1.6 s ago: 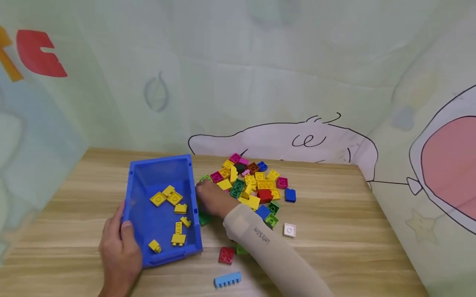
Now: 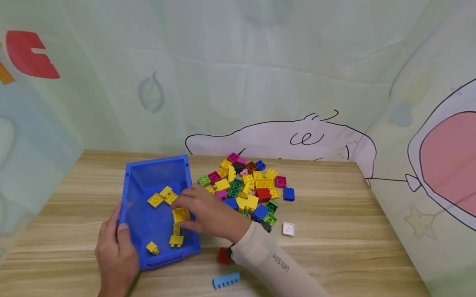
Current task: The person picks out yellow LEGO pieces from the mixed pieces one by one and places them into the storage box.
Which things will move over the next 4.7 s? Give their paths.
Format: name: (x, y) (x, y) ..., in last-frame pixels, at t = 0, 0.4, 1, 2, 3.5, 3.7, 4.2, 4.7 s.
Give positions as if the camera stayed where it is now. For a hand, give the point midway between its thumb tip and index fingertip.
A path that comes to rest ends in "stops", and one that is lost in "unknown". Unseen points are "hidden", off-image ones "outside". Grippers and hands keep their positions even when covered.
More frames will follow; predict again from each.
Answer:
yellow square brick: (181, 214) (186, 232) stops
yellow studded brick: (210, 190) (210, 190) (210, 190) hidden (167, 222) (165, 225) stops
right hand: (167, 217) (168, 216) (197, 181) (192, 195) (156, 222) (154, 225) stops

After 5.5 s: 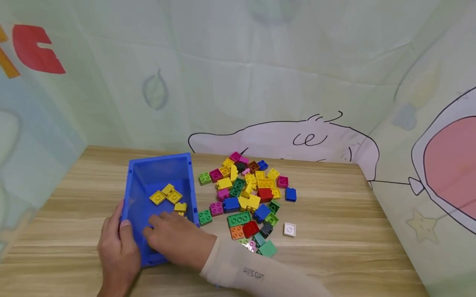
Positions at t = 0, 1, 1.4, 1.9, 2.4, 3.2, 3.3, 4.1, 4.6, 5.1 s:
blue storage box: (161, 209) (161, 209) (162, 209) (170, 209) stops
long yellow brick: (246, 191) (246, 191) (246, 191) (246, 191) (249, 188) (215, 186) (205, 194) (171, 233) (167, 238) hidden
left hand: (117, 208) (117, 208) (117, 209) (125, 209) (128, 209) stops
right hand: (145, 238) (172, 212) (235, 178) (236, 183) (236, 186) (202, 188) (193, 195) (159, 220) (157, 228) (160, 232)

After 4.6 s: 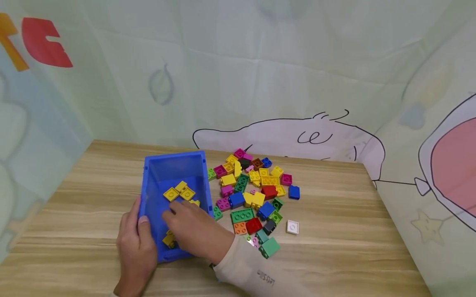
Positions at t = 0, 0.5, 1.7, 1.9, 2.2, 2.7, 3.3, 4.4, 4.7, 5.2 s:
long yellow brick: (171, 233) hidden (183, 221) stops
yellow rectangular brick: (258, 199) (258, 199) (258, 199) (258, 199) (258, 199) (257, 197) (258, 193) (188, 218) (178, 226) hidden
right hand: (162, 223) (164, 227) (247, 185) (245, 188) (242, 192) (242, 199) (245, 194) (179, 218) (169, 223) (164, 231)

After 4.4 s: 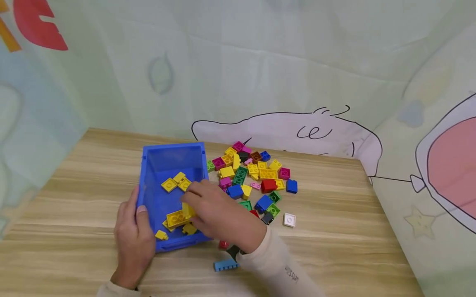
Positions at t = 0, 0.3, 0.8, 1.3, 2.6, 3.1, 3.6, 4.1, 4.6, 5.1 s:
yellow studded brick: (169, 225) (169, 225) hidden hidden (159, 214) stops
yellow rectangular brick: (188, 210) (178, 218) hidden hidden hidden (170, 227) stops
chunky yellow brick: (246, 191) (246, 191) (246, 191) (246, 191) (246, 191) (246, 191) (246, 191) (246, 189) (245, 188) (248, 181)
right hand: (179, 210) (168, 215) (163, 223) (162, 222) (162, 221) (226, 182) (239, 179) (234, 190) (234, 190) (235, 182)

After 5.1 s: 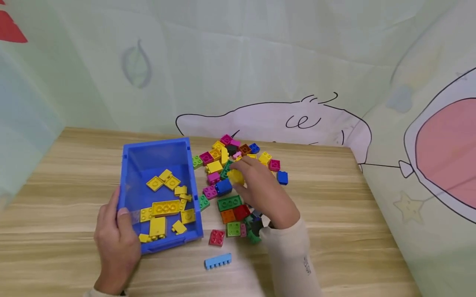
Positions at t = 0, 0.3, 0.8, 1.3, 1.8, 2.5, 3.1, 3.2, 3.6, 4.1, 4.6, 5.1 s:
chunky yellow brick: (236, 177) (222, 181) (172, 206) hidden hidden hidden (176, 216) stops
small golden yellow brick: (270, 177) (270, 177) (270, 177) (270, 177) (270, 177) (270, 177) (270, 177) (270, 177) (270, 177) (265, 173) (266, 171) (252, 166)
right hand: (222, 178) (206, 184) (161, 207) (156, 217) (157, 220) (163, 223) (226, 166) (247, 160) (259, 169) (252, 175) (255, 172) (234, 166)

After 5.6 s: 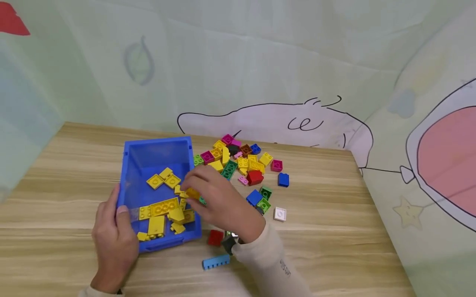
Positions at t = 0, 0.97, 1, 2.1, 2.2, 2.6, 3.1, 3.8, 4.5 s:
small golden yellow brick: (193, 194) hidden hidden (186, 226) stops
long golden yellow brick: (257, 167) (257, 167) (257, 167) (257, 167) (257, 167) (257, 167) (256, 162) (256, 165) (239, 162)
right hand: (177, 195) (162, 222) (161, 223) (235, 161) (248, 157) (250, 160) (243, 166) (245, 168) (223, 165)

